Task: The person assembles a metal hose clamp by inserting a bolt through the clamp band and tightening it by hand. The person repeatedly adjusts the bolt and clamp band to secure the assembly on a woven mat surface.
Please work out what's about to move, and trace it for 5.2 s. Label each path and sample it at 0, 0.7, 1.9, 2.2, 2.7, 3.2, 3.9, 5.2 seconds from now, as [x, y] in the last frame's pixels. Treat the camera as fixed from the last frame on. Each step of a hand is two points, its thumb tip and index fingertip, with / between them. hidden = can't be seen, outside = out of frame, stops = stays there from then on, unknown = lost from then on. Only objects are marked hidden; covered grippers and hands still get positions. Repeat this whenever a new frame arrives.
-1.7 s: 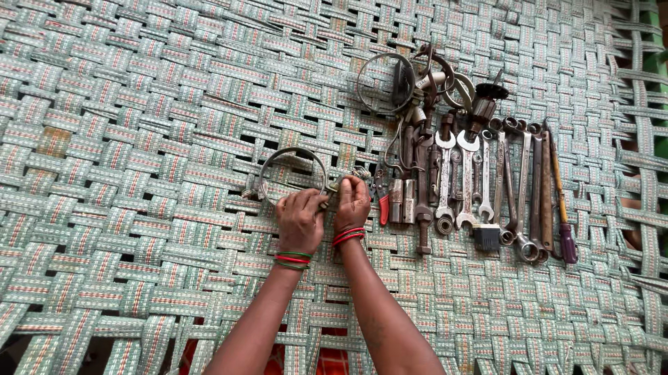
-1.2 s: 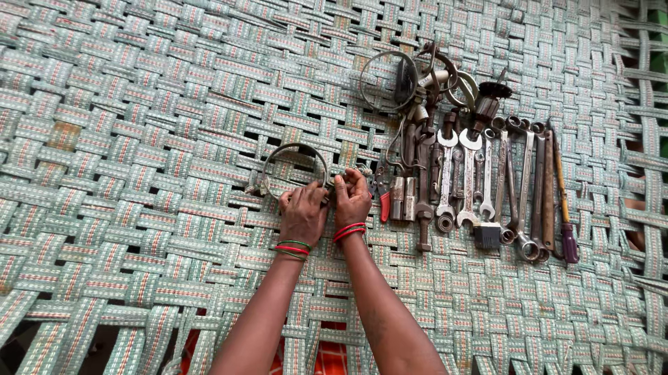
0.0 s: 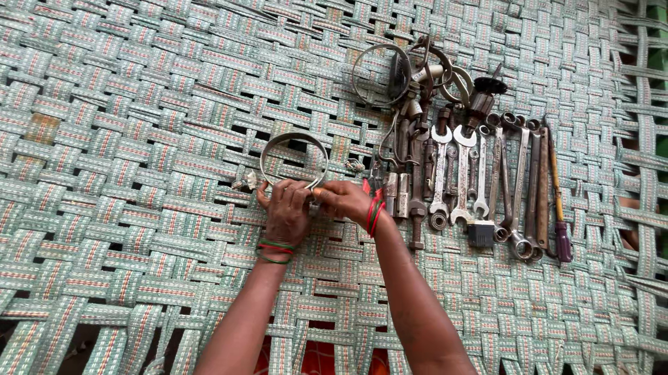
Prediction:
metal hose clamp band: [293, 164] [306, 165] [321, 169] [320, 169] [321, 170] [320, 170] [339, 192] [329, 187]
metal clamp bolt: [312, 198] [319, 202] [318, 208] [318, 209] [318, 209] [319, 206] [349, 178] [339, 150]
left hand: [309, 196]/[309, 191] [308, 201]/[313, 197] [307, 205]/[309, 192] [306, 204]/[308, 193] [304, 202]/[308, 193] [309, 205]/[311, 191] [351, 187]/[341, 169] [328, 145]/[329, 146]
right hand: [316, 192]/[319, 204] [322, 211]/[328, 205] [323, 214]/[337, 216] [324, 216]/[336, 212] [325, 213]/[330, 220] [324, 217]/[330, 202] [365, 186]/[358, 196] [351, 151]/[349, 143]

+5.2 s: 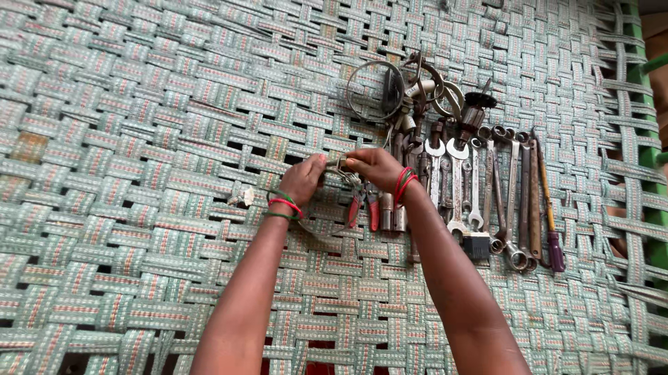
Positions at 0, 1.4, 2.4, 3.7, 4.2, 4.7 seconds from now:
metal clamp bolt: [335, 164] [330, 165] [350, 179] [346, 186] stops
left hand: [324, 159]/[325, 159] [337, 167]/[326, 162] [362, 188]/[329, 171] [352, 215]/[326, 174] stops
right hand: [348, 164]/[345, 157] [340, 168]/[343, 166] [362, 175]/[360, 173] [348, 197]/[355, 202] [357, 190]/[354, 195] [356, 189]/[353, 191]

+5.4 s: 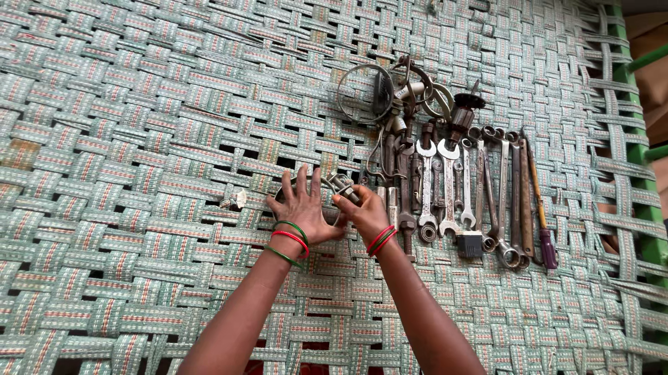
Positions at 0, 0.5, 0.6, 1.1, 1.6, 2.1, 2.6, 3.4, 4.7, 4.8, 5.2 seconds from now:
metal clamp bolt: [343, 187] [341, 194] [342, 194] [334, 176] stops
left hand: [343, 228]/[313, 169] [331, 239]/[329, 183] [333, 236]/[328, 180] [346, 213]/[318, 166] [346, 216]/[314, 166] [346, 212]/[315, 167] [349, 210]/[315, 168] [347, 211]/[315, 169] [346, 216]/[316, 171] [347, 214]/[317, 171] [350, 212]/[315, 171]
right hand: [335, 198]/[340, 194] [347, 200]/[348, 212] [345, 207]/[352, 209] [341, 190]/[351, 184] [340, 184]/[345, 175] [343, 185]/[349, 177] [347, 180]/[349, 179] [343, 182]/[347, 178] [349, 178]/[347, 182] [345, 184]/[349, 180] [344, 190]/[349, 185]

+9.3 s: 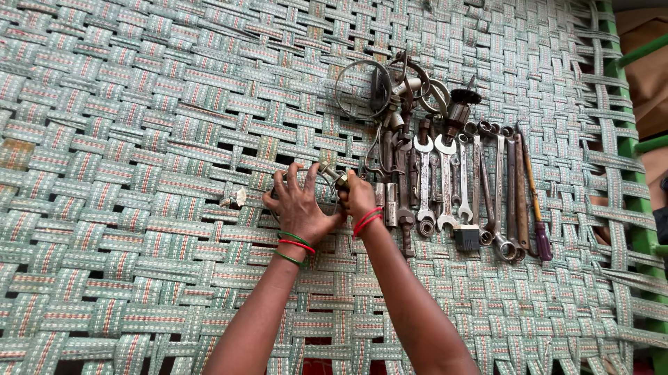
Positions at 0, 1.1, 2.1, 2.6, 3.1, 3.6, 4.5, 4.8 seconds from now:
right hand: [353, 169]/[346, 184] [346, 176]/[346, 188] [337, 179]/[343, 174] [336, 179]/[342, 177] [339, 177]/[344, 175] [341, 171]/[337, 187] [336, 177]/[340, 179] [340, 168]/[336, 178]

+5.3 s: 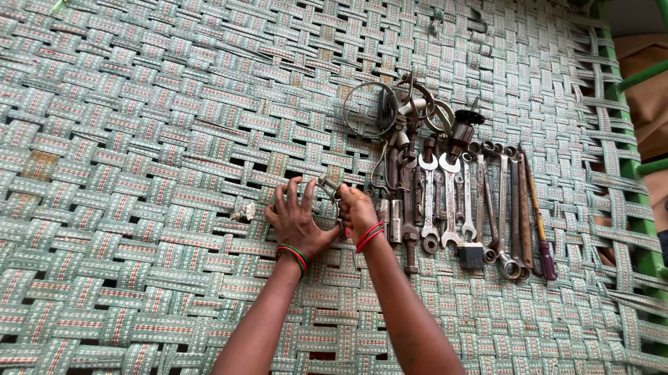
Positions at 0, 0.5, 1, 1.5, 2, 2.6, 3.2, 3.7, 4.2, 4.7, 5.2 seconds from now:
right hand: [341, 186]/[340, 199] [343, 184]/[338, 197] [347, 186]/[343, 198] [345, 189]/[344, 197] [342, 187]/[345, 190] [343, 192]/[346, 193] [343, 192]/[344, 194] [343, 192]/[349, 187] [348, 187]/[345, 196] stops

